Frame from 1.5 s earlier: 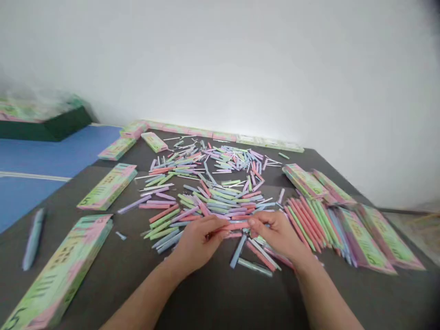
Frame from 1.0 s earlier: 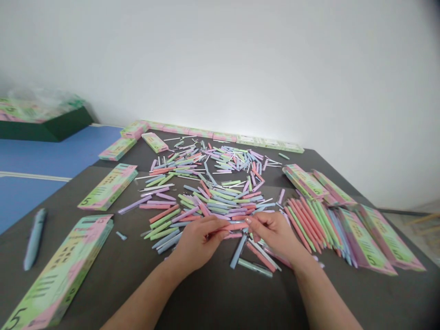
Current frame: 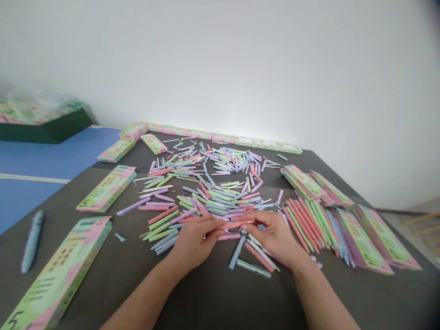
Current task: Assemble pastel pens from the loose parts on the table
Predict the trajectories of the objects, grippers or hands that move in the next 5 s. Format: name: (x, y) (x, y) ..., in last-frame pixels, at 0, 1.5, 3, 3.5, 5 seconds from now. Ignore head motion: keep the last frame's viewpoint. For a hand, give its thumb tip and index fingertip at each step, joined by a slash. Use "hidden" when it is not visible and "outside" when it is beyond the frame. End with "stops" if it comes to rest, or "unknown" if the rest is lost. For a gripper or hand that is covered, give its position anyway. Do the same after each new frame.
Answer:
coral pink pen: (234, 225) (227, 220) (305, 218) hidden hidden
left hand: (221, 230)/(228, 226) (209, 210)/(210, 210) (202, 216)/(204, 205) (202, 216)/(204, 205) (213, 218)/(210, 206)
right hand: (244, 225)/(238, 222) (238, 227)/(233, 228) (312, 225)/(311, 224) (266, 212)/(260, 212) (246, 225)/(243, 233)

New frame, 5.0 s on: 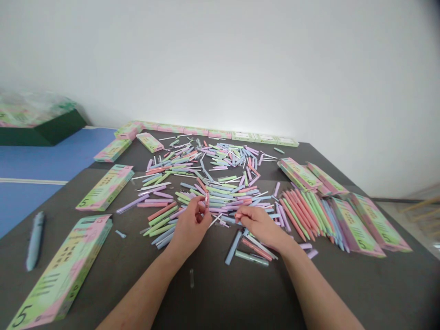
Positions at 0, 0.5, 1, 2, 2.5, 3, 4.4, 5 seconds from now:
pink pen barrel: (207, 202) (205, 199) (201, 197) (204, 206) (201, 212) (213, 219) hidden (206, 219)
coral pink pen grip section: hidden hidden (239, 254) (226, 222) (236, 217) (247, 211) (254, 210) (253, 215)
white ink refill: (215, 220) (215, 220) (215, 220) (215, 220) (215, 220) hidden hidden (243, 223)
left hand: (211, 212)/(208, 201) (207, 209)/(206, 200) (204, 207)/(202, 195) (208, 214)/(207, 207) (200, 206)/(201, 213) (224, 221)/(225, 217) unknown
right hand: (243, 217)/(241, 225) outside (232, 252)/(223, 249) (224, 222)/(218, 215) (238, 204)/(237, 202) (234, 214)/(236, 221) (245, 209)/(241, 208) (240, 216)/(239, 220)

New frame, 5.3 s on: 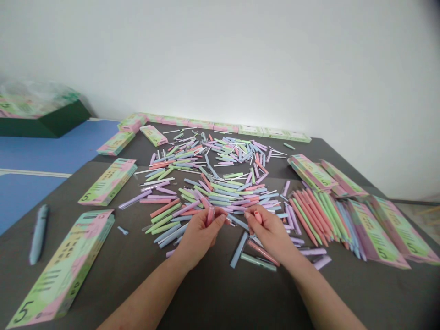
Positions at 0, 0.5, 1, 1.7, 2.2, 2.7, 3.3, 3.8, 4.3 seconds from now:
coral pink pen grip section: (258, 217) (256, 220) (262, 223) (265, 224) (264, 224) (264, 224) (265, 226) (256, 221) (258, 222)
white ink refill: (246, 226) (242, 227) (245, 229) (247, 230) (247, 233) (249, 235) (249, 235) (248, 233) (247, 231)
left hand: (229, 215)/(228, 218) (234, 222)/(232, 226) (228, 220)/(229, 219) (228, 219)/(228, 219) (228, 218)/(228, 219) (229, 218)/(229, 219) (229, 218)/(229, 222) (230, 222)/(230, 221) (231, 225)/(237, 218)
right hand: (245, 215)/(245, 221) (241, 220)/(239, 228) (243, 225)/(238, 225) (245, 228)/(238, 226) (245, 228)/(238, 227) (245, 229)/(238, 228) (244, 229)/(238, 227) (244, 227)/(239, 228) (245, 225)/(240, 226)

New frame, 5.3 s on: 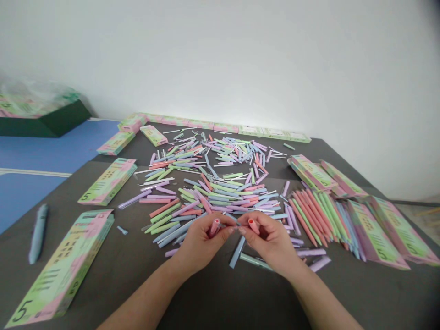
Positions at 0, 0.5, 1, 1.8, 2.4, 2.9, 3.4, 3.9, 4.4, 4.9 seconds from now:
pink pen barrel: (214, 228) (211, 223) (214, 225) (211, 218) (215, 212) (224, 215) (223, 214) (225, 216) (234, 220) (235, 217)
coral pink pen grip section: (254, 226) (258, 223) (252, 226) (258, 225) (269, 224) (265, 226) (269, 221) (265, 223) (267, 220) (257, 214)
white ink refill: (244, 231) (242, 227) (235, 225) (235, 227) (242, 222) hidden hidden hidden hidden hidden
left hand: (233, 229)/(237, 227) (232, 226)/(232, 226) (235, 228)/(232, 216) (207, 199)/(216, 204) (212, 204)/(212, 204) (221, 212)/(220, 211) (221, 211)/(220, 211) (224, 213)/(222, 212) (231, 220)/(229, 220) (232, 221)/(233, 229)
right hand: (240, 229)/(240, 227) (244, 226)/(237, 226) (234, 229)/(230, 229) (240, 225)/(234, 225) (248, 222)/(242, 220) (245, 220)/(242, 220) (250, 219)/(243, 215) (245, 221)/(241, 215) (248, 217)/(242, 214) (251, 212)/(244, 210)

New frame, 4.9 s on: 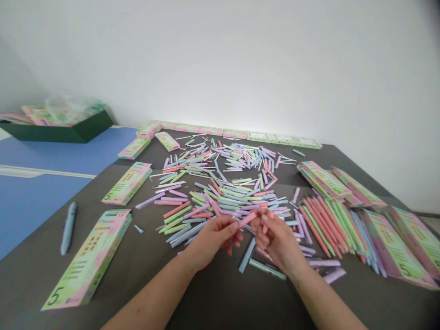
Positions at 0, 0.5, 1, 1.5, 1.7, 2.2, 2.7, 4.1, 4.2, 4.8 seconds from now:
pink pen barrel: (245, 221) (227, 207) (225, 209) (229, 212) (228, 212) (227, 211) (197, 191) (198, 192) stops
coral pink pen grip section: (267, 219) (252, 213) (247, 210) (243, 214) (247, 212) (247, 215) (243, 214) (228, 247) (228, 248) (227, 243)
left hand: (242, 225)/(243, 233) (231, 210)/(232, 215) (229, 210)/(231, 213) (234, 214)/(234, 215) (234, 214)/(234, 214) (233, 215)/(230, 212) (205, 195)/(201, 194) (205, 195)/(202, 194) stops
right hand: (261, 216)/(254, 215) (250, 220)/(249, 216) (248, 223)/(244, 224) (245, 225)/(240, 227) (247, 222)/(244, 226) (245, 222)/(245, 227) (245, 224)/(249, 228) (232, 246)/(232, 245) (231, 247)/(231, 244) (222, 235)/(222, 234)

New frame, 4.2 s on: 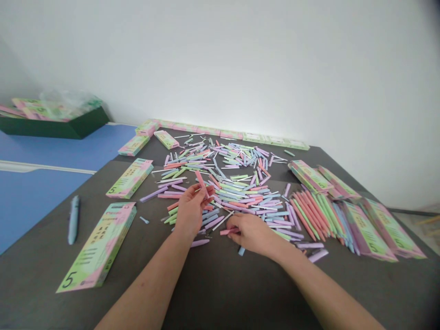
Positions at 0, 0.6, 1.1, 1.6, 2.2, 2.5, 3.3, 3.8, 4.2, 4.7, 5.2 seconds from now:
pink pen barrel: (202, 185) (203, 185) (201, 184) (204, 186) (226, 199) (229, 205) (221, 197) (221, 197) (221, 196) (222, 198) (219, 195)
white ink refill: hidden hidden (214, 235) (220, 230) (250, 220) (249, 222) (243, 232) (244, 235) (247, 240) stops
left hand: (209, 187)/(206, 186) (210, 187)/(207, 187) (207, 186)/(205, 186) (211, 188)/(209, 188) (237, 207)/(237, 206) (242, 211)/(241, 212) (234, 203)/(232, 210) stops
right hand: (230, 234)/(230, 232) (222, 224)/(222, 224) (213, 244)/(212, 239) (218, 235)/(218, 235) (240, 211)/(237, 213) (239, 213)/(238, 217) (237, 223)/(230, 238) stops

